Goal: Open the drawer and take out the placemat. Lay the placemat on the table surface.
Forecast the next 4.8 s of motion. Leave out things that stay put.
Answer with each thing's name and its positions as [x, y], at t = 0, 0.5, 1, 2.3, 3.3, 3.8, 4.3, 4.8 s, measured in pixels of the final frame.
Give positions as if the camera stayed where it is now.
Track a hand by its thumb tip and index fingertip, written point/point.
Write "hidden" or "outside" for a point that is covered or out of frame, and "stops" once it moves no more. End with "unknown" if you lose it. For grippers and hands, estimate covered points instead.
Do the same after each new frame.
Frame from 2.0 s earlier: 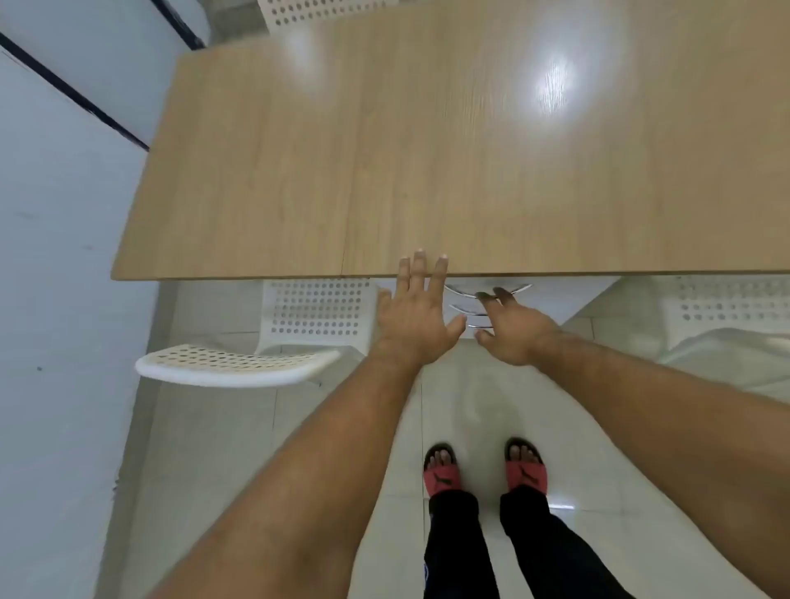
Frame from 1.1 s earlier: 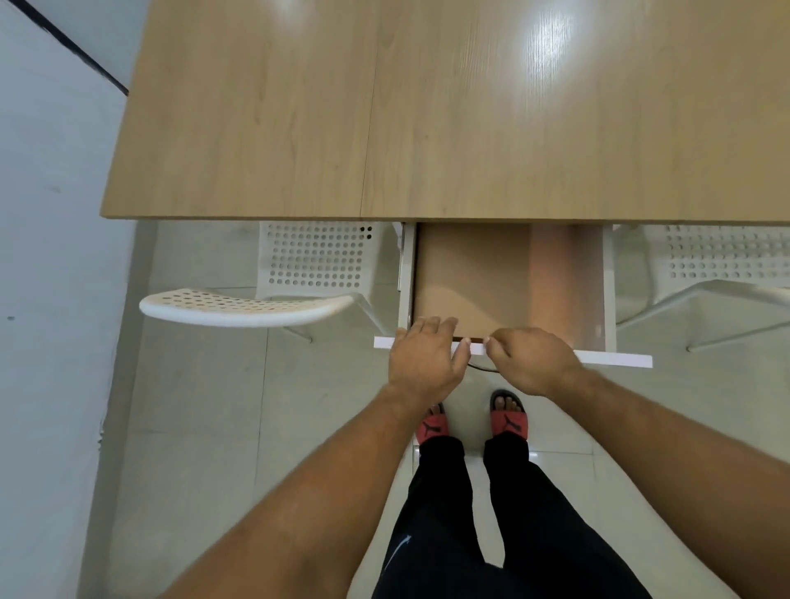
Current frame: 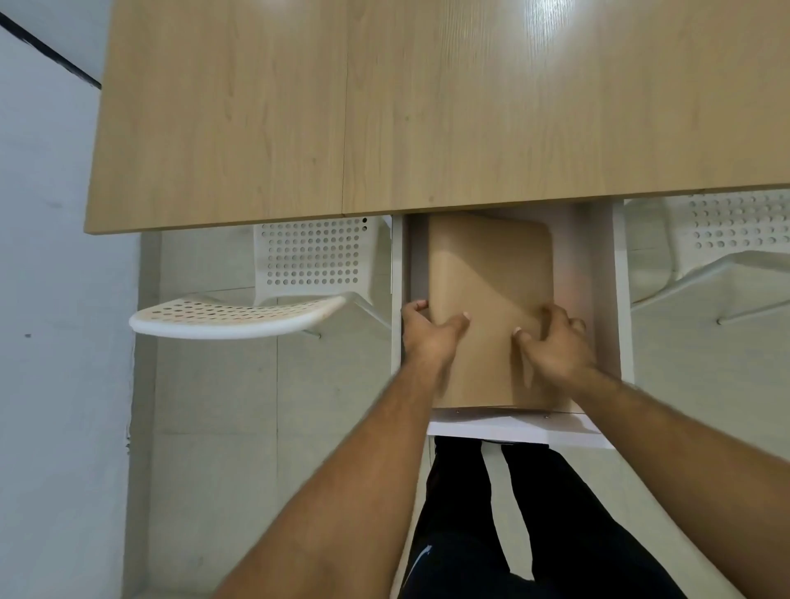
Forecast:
tan placemat: [491, 311] [469, 337] [577, 195] [532, 60] [528, 55] [530, 48] stops
left hand: [467, 313]/[431, 305] [418, 335]/[414, 321] [488, 268]/[450, 174] [427, 54]/[398, 32] [493, 220]/[491, 176] [489, 209]/[485, 197] [491, 220]/[488, 193] [497, 214]/[495, 190]
right hand: [516, 326]/[544, 304] [517, 334]/[502, 328] [619, 193]/[611, 177] [562, 161]/[562, 152] [566, 176]/[597, 178] [537, 194]/[541, 205] [526, 212]/[521, 217] [525, 207]/[523, 215]

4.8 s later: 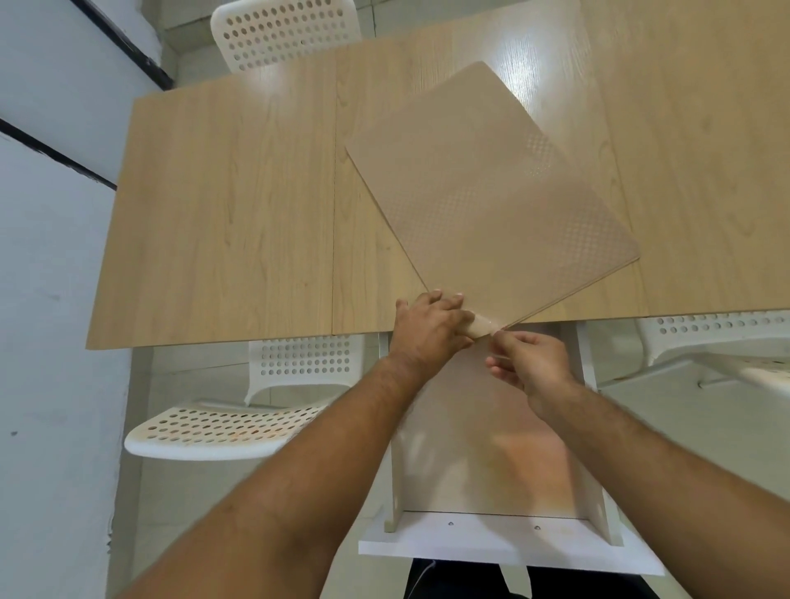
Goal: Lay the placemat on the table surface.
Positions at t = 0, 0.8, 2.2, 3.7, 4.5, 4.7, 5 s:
tan placemat: [488, 204] [499, 191] [504, 180] outside outside outside outside
left hand: [471, 339]/[468, 314] [509, 300]/[484, 267] [325, 172]/[328, 179] outside [742, 146]/[706, 138] [738, 165]/[695, 142] [761, 188]/[700, 161]
right hand: [496, 334]/[495, 340] [530, 269]/[514, 266] [631, 209]/[613, 191] outside outside outside outside

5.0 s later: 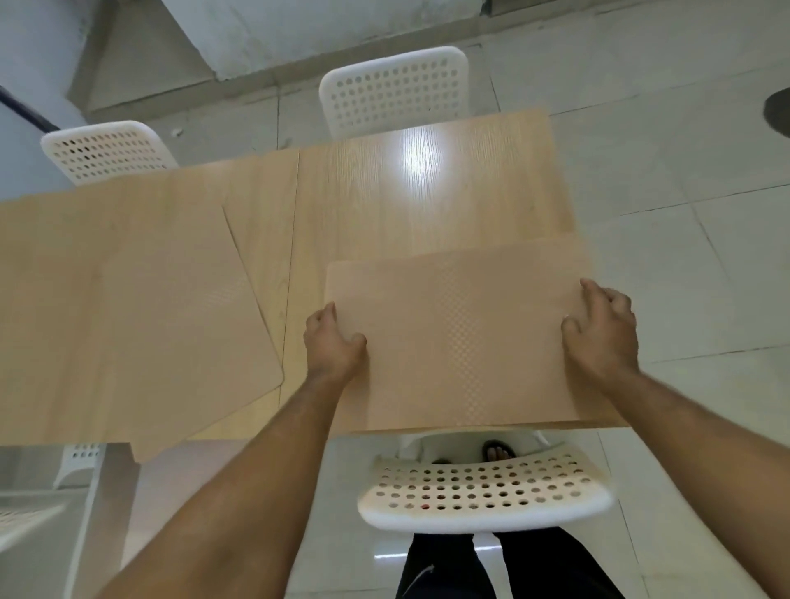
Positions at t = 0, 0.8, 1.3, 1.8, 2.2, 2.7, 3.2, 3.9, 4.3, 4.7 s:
tan placemat: [463, 336] [463, 340] [456, 353] [427, 375] [434, 366] [455, 344] [496, 345] [528, 342] [515, 348] [506, 351]
left hand: [359, 333]/[325, 306] [404, 355]/[372, 319] [457, 324]/[427, 287] [512, 324]/[502, 289] [521, 332]/[504, 295] [436, 364]/[412, 322] [398, 357]/[391, 327] [401, 298]/[375, 265] [409, 372]/[380, 335] [404, 302]/[395, 278]
right hand: [570, 319]/[586, 284] [545, 343]/[571, 310] [550, 312]/[577, 280] [533, 316]/[549, 285] [537, 364]/[553, 332] [540, 368]/[554, 329] [410, 334]/[417, 300] [410, 335]/[416, 298] [414, 334]/[417, 303] [418, 321]/[420, 286]

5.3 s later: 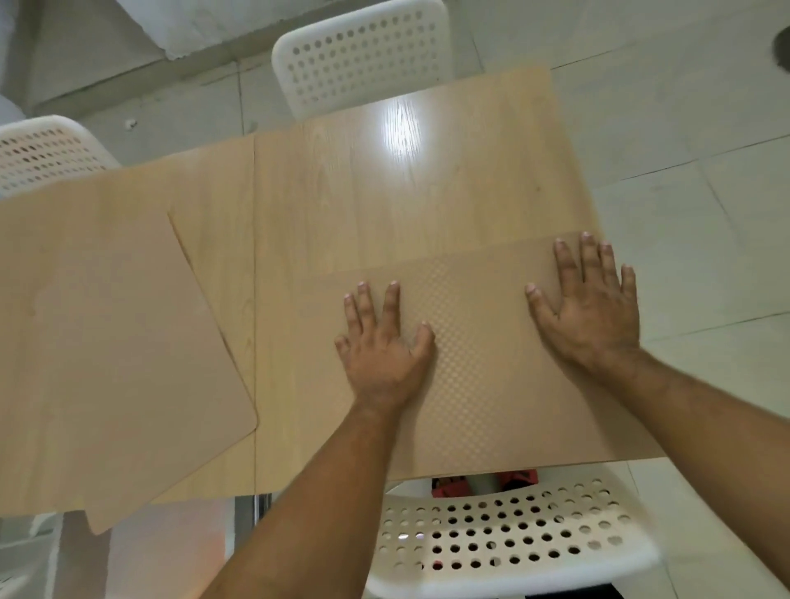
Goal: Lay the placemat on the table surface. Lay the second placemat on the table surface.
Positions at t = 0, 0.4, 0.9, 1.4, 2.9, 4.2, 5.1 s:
tan placemat: [467, 364] [466, 359] [498, 296] [498, 296] [498, 296] [498, 296] hidden
tan placemat: [142, 368] [142, 368] [142, 368] [142, 368] [143, 358] [110, 528] outside
left hand: [422, 324]/[389, 282] [421, 320]/[388, 282] [241, 458]/[218, 433] [93, 542]/[85, 505] [37, 511]/[33, 511] outside outside
right hand: [536, 286]/[566, 244] [523, 295]/[547, 248] [289, 437]/[279, 381] [146, 539]/[138, 489] [121, 470]/[125, 490] [89, 556]/[108, 537] outside

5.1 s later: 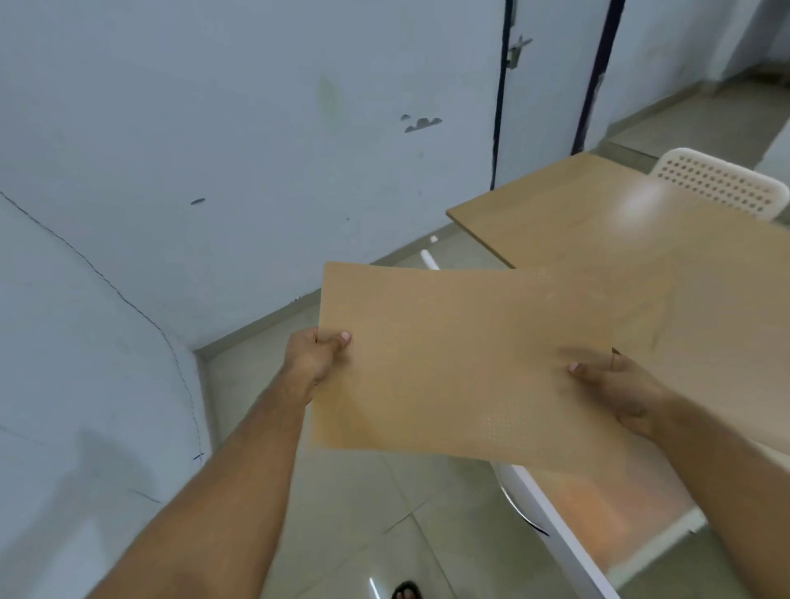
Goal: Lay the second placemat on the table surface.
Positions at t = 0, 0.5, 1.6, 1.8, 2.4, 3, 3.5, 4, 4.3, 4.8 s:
tan placemat: [467, 368] [404, 289] [494, 205] [510, 211] [525, 224] [526, 227] [527, 226] [524, 224] [520, 232] [526, 227]
left hand: [350, 332]/[346, 337] [312, 254]/[312, 254] [455, 158]/[457, 156] [472, 164]/[475, 162] [493, 180]/[496, 173] [492, 204]/[493, 190] [492, 205]/[492, 191] [528, 212]/[538, 197] [546, 232]/[560, 222] [547, 234]/[560, 220]
right hand: [569, 368]/[559, 363] [478, 289]/[482, 289] [536, 205]/[547, 213] [551, 214]/[564, 219] [574, 234]/[597, 232] [534, 228]/[560, 231] [534, 226]/[562, 231] [560, 217]/[588, 221] [571, 228]/[598, 230] [536, 250]/[563, 249]

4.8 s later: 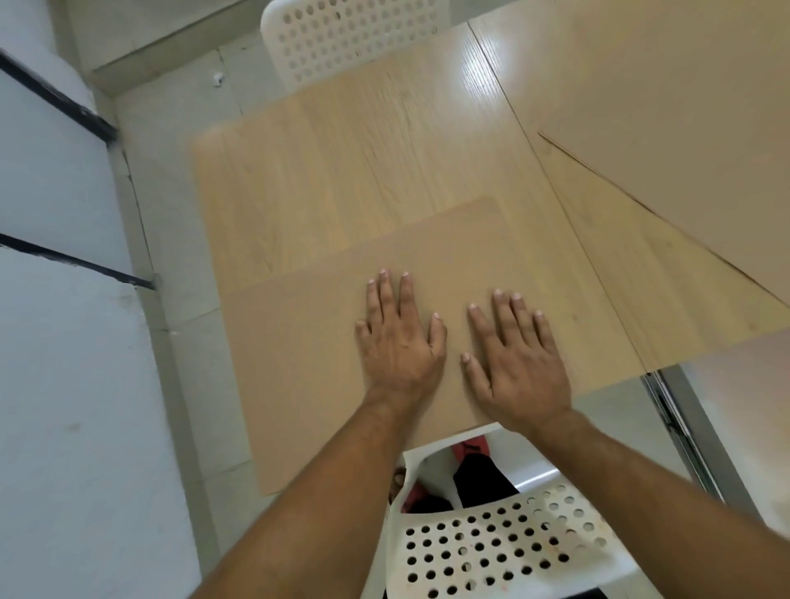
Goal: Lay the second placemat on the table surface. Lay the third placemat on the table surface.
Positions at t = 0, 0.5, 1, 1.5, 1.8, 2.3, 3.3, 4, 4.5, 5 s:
tan placemat: [383, 340] [397, 337] [418, 327] [435, 327] [428, 328] [431, 328] [394, 336] [346, 324] stops
tan placemat: [691, 142] [691, 142] [691, 142] [691, 142] [691, 142] [691, 142] [691, 142] [691, 142] outside outside
left hand: [433, 316]/[399, 276] [368, 374]/[319, 335] [346, 372]/[301, 337] [296, 328]/[257, 300] [325, 399]/[284, 368] [313, 327]/[285, 298] [364, 315]/[319, 281] outside [786, 346]/[788, 316] outside
right hand: [471, 354]/[482, 305] [476, 351]/[481, 303] [328, 340]/[326, 292] [316, 321]/[318, 280] [316, 320]/[319, 281] [322, 312]/[324, 275] [480, 305]/[513, 250] outside outside outside

